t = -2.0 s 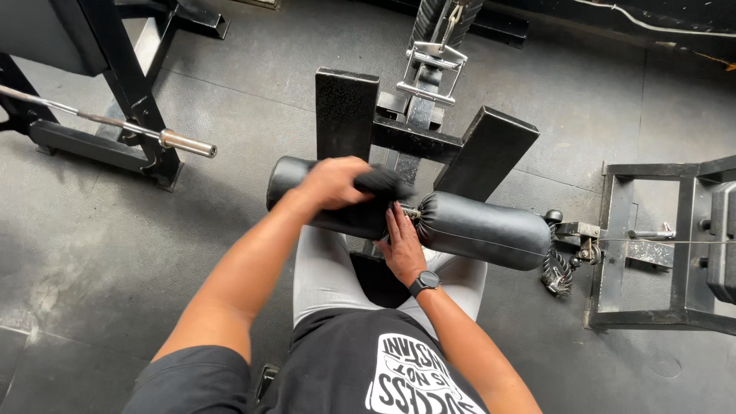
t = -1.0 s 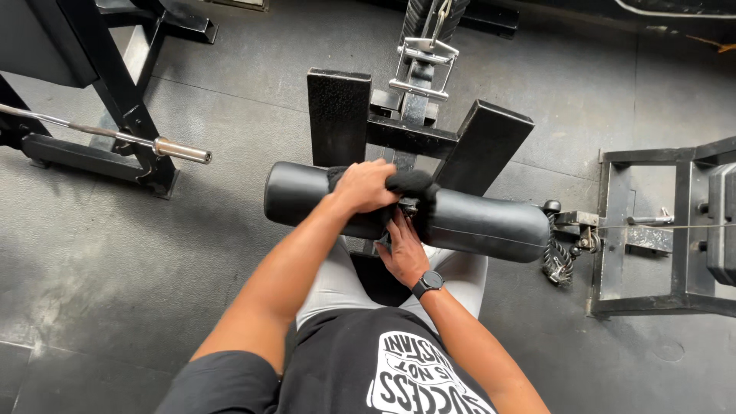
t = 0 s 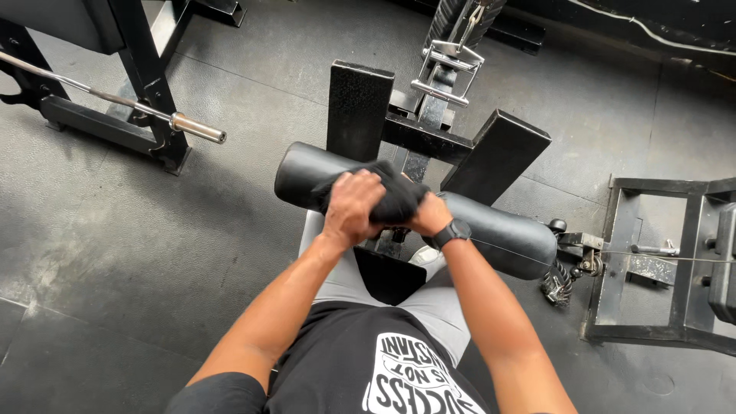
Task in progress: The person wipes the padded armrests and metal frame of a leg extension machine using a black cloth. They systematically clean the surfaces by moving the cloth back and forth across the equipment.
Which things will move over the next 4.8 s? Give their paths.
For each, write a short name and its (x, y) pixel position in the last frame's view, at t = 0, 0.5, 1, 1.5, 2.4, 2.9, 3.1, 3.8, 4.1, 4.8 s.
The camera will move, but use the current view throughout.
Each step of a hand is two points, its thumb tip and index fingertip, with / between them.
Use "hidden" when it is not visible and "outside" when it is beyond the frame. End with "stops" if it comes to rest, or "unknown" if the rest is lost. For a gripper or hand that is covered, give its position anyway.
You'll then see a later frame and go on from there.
black cloth: (383, 193) (372, 191) (381, 196) (380, 193) (368, 196) (368, 202) (355, 199) (283, 150) (280, 153) (306, 175)
left hand: (381, 218)/(383, 184) (377, 223)/(372, 189) (373, 223)/(380, 184) (377, 219)/(381, 184) (368, 217)/(362, 191) (367, 232)/(366, 201) (348, 223)/(353, 185) (297, 158)/(276, 146) (287, 149)/(268, 145) (324, 196)/(310, 163)
right hand: (382, 224)/(397, 175) (377, 236)/(394, 179) (383, 222)/(393, 162) (371, 229)/(392, 174) (373, 196)/(385, 180) (378, 173)/(376, 169) (380, 175)/(377, 172) (381, 169)/(381, 177) (380, 179)/(382, 174) (382, 167)/(377, 170)

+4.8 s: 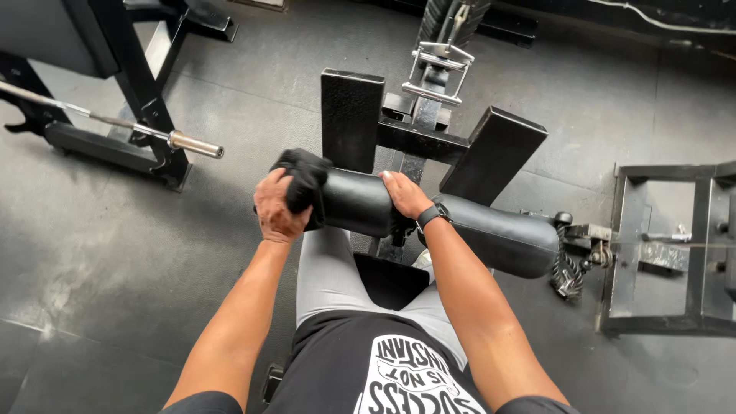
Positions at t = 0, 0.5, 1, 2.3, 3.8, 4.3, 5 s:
black cloth: (301, 182) (307, 192) (324, 150) (347, 158) (304, 149) (341, 159) (398, 170)
left hand: (321, 202)/(304, 170) (326, 208)/(309, 189) (346, 164)/(328, 151) (362, 175)/(346, 163) (324, 168)/(309, 156) (365, 170)/(351, 163) (405, 185)/(399, 174)
right hand: (377, 169)/(374, 171) (381, 167)/(373, 171) (366, 236)/(368, 205) (370, 234)/(385, 192) (373, 258)/(376, 231) (363, 235)/(377, 200) (367, 234)/(377, 204)

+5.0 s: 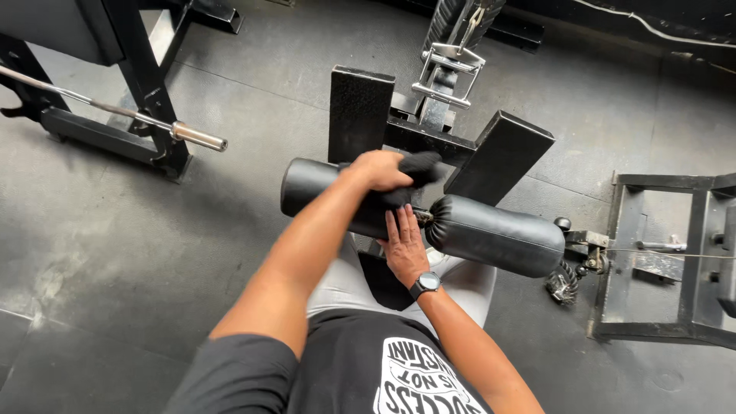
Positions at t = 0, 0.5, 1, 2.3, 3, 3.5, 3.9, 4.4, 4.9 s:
black cloth: (407, 174) (372, 193) (382, 208) (335, 168) (358, 162) (371, 180) (337, 149) (344, 149) (325, 154)
left hand: (415, 189)/(407, 177) (382, 208)/(373, 179) (376, 234)/(389, 204) (343, 184)/(327, 153) (366, 180)/(351, 160) (379, 196)/(369, 167) (356, 165)/(335, 150) (356, 157)/(348, 151) (341, 166)/(327, 142)
right hand: (373, 237)/(386, 207) (370, 248)/(394, 190) (400, 174)/(411, 177) (480, 374)/(456, 365) (400, 193)/(401, 174) (398, 197)/(404, 180) (388, 220)/(403, 187) (390, 247)/(393, 219) (375, 221)/(404, 175)

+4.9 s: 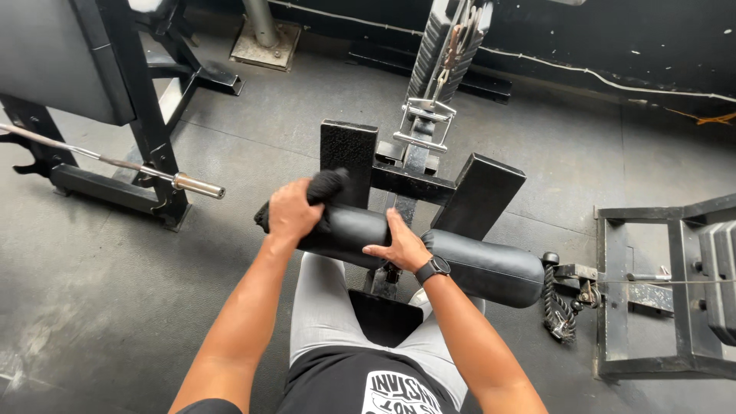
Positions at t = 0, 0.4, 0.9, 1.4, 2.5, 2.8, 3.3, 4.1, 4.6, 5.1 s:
black cloth: (313, 195) (330, 191) (304, 191) (306, 204) (337, 219) (334, 220) (378, 235) (366, 224) (477, 255) (486, 268)
left hand: (328, 206)/(314, 185) (337, 199)/(333, 188) (320, 197)/(312, 187) (320, 216)/(305, 191) (349, 243)/(341, 222) (337, 250)/(335, 209) (386, 265)/(387, 224) (375, 244)/(370, 213) (491, 291)/(503, 248) (501, 289)/(518, 275)
right hand: (361, 256)/(387, 213) (366, 284)/(378, 247) (374, 291)/(371, 260) (372, 292)/(378, 258) (365, 278)/(376, 215) (371, 264)/(381, 213) (520, 242)/(527, 261) (535, 288)/(537, 273) (531, 253)/(537, 290) (532, 256)/(525, 275)

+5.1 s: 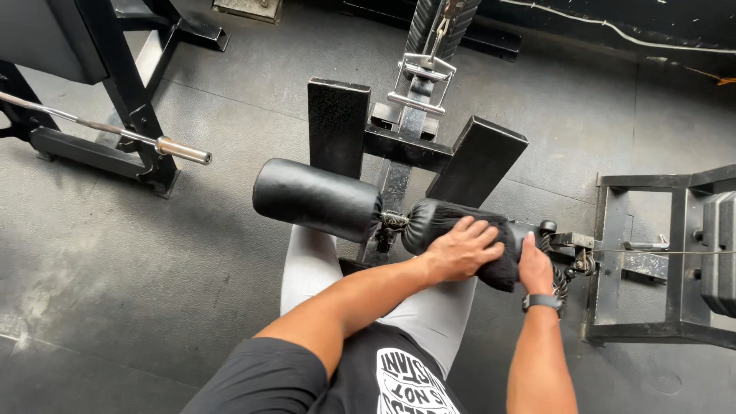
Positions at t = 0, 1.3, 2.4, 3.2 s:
black cloth: (477, 243) (483, 248) (459, 223) (472, 246)
left hand: (491, 264)/(510, 251) (497, 271)/(524, 260) (485, 249)/(487, 213) (470, 279)/(509, 249)
right hand: (526, 230)/(518, 248) (514, 229)/(513, 209) (509, 258)/(521, 242) (519, 236)/(517, 238)

